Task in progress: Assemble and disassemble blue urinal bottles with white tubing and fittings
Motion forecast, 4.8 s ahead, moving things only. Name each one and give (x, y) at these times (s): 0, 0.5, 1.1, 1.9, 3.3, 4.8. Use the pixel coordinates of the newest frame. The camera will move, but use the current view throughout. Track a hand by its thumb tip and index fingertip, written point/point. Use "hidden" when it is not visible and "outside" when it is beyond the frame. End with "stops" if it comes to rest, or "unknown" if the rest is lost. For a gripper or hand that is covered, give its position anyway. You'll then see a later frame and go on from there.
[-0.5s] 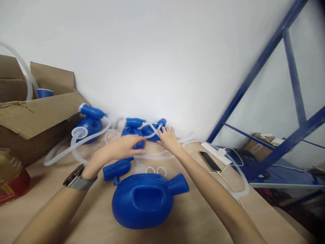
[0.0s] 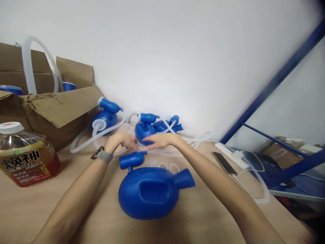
blue urinal bottle: (150, 193) (149, 193) (149, 214) (234, 162) (214, 156) (214, 156)
blue funnel cup with hook handle: (132, 160) (136, 147) (181, 178) (257, 155) (229, 148) (229, 148)
blue funnel cup with hook handle: (148, 118) (148, 118) (148, 118) (148, 118) (147, 119) (157, 127)
translucent lid with strap: (139, 117) (139, 117) (139, 117) (139, 117) (139, 118) (146, 141)
left hand: (140, 151)/(136, 144) (142, 155)/(144, 142) (164, 176)/(195, 186) (173, 189)/(194, 179) (142, 126)/(141, 121) (151, 142)/(149, 135)
right hand: (144, 151)/(142, 141) (190, 190)/(180, 168) (185, 171)/(180, 168) (255, 162)/(266, 167) (143, 126)/(147, 114) (153, 131)/(157, 120)

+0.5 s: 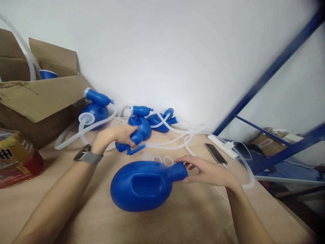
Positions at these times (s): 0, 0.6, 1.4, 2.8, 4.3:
blue urinal bottle: (143, 186) (143, 206) (225, 152) (206, 147) (206, 147)
blue funnel cup with hook handle: (128, 141) (173, 171) (247, 145) (221, 139) (221, 139)
blue funnel cup with hook handle: (141, 111) (141, 111) (141, 111) (140, 112) (150, 120)
translucent lid with strap: (132, 110) (132, 110) (132, 110) (131, 111) (139, 134)
left hand: (134, 149)/(137, 136) (155, 170)/(187, 178) (164, 182)/(185, 172) (132, 119)/(132, 114) (143, 135)/(142, 129)
right hand: (182, 181)/(173, 161) (178, 163)/(173, 161) (245, 152)/(254, 156) (136, 119)/(140, 106) (147, 124)/(150, 113)

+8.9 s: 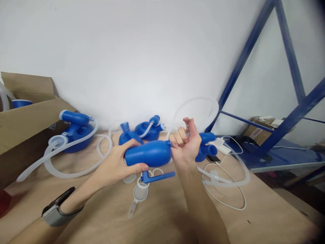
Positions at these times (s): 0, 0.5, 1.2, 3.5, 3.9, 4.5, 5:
blue urinal bottle: (130, 138) (130, 138) (130, 138) (135, 146) stops
blue funnel cup with hook handle: (148, 155) (101, 126) (124, 154) (134, 138) stops
translucent white tube with fitting: (196, 100) (220, 117) (172, 127) (172, 114) (170, 114) (170, 113) (166, 111)
left hand: (147, 162)/(141, 152) (103, 134)/(93, 123) (123, 161)/(128, 145) unknown
right hand: (192, 115)/(185, 120) (206, 115)/(206, 120) (151, 149)/(153, 146) (136, 150)/(139, 139) (136, 150)/(138, 140) (130, 154)/(140, 138) (131, 152)/(137, 138)

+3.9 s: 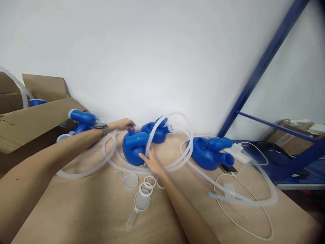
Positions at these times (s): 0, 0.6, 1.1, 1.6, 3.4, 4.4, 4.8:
translucent white tube with fitting: (178, 115) (178, 115) (174, 112) (174, 112) (276, 120) (279, 172) (301, 198)
left hand: (134, 130)/(133, 129) (133, 129)/(134, 120) (131, 124)/(133, 123) (128, 115)/(126, 115) (213, 108)/(206, 100) (281, 207)/(289, 182) outside
right hand: (140, 153)/(143, 142) (134, 157)/(145, 140) (134, 155)/(142, 140) (134, 156)/(142, 140) (323, 111)/(297, 121) (268, 203)/(260, 202) unknown

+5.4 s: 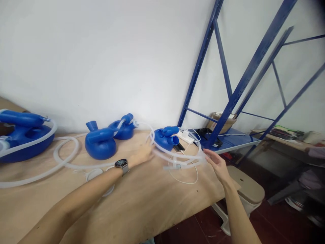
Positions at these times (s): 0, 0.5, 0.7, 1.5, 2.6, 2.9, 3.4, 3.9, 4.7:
blue urinal bottle: (101, 147) (101, 147) (101, 147) (102, 147) (105, 148) (105, 145) (108, 145) (109, 144) (108, 138)
blue funnel cup with hook handle: (101, 135) (101, 135) (101, 135) (112, 135) (118, 136) (121, 132) (124, 132) (123, 131) (126, 125)
white plastic ring: hidden hidden hidden hidden (78, 132) (79, 133) (95, 148) (115, 166) (113, 183)
left hand: (153, 154)/(157, 143) (128, 140)/(129, 139) (90, 120)/(93, 121) (85, 127)/(85, 127) (81, 130)/(78, 136) (87, 132)/(76, 139) (83, 128)/(77, 137) (117, 175)/(108, 173) (91, 134)/(89, 120)
right hand: (204, 156)/(203, 151) (165, 149)/(163, 144) (128, 157)/(127, 149) (107, 151)/(112, 133) (114, 150)/(118, 135) (115, 147)/(122, 134) (115, 146)/(124, 133) (114, 146)/(121, 134) (117, 140)/(124, 126)

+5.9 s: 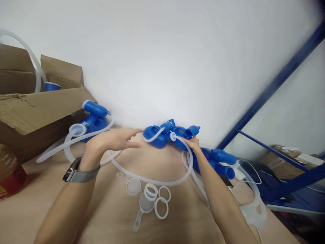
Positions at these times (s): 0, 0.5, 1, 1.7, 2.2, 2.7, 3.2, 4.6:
blue funnel cup with hook handle: (191, 131) (185, 135) stops
blue urinal bottle: (155, 137) (155, 137) (151, 137) (151, 146) stops
blue funnel cup with hook handle: (167, 127) (167, 127) (162, 127) (160, 131) (161, 132) stops
translucent white tube with fitting: (155, 182) (155, 182) (151, 187) (149, 205) (150, 205) (150, 204) (149, 201) (149, 201)
left hand: (141, 145)/(144, 131) (140, 144)/(141, 129) (139, 145)/(141, 130) (149, 129)/(151, 133) (152, 133)/(151, 137) (152, 134)/(147, 139) (154, 136)/(154, 133) (143, 150)/(144, 143)
right hand: (179, 136)/(194, 134) (183, 138)/(184, 137) (160, 138)/(165, 130) (156, 143)/(161, 137) (157, 138)/(163, 128) (157, 138)/(161, 130) (156, 140)/(159, 130) (157, 141)/(157, 127)

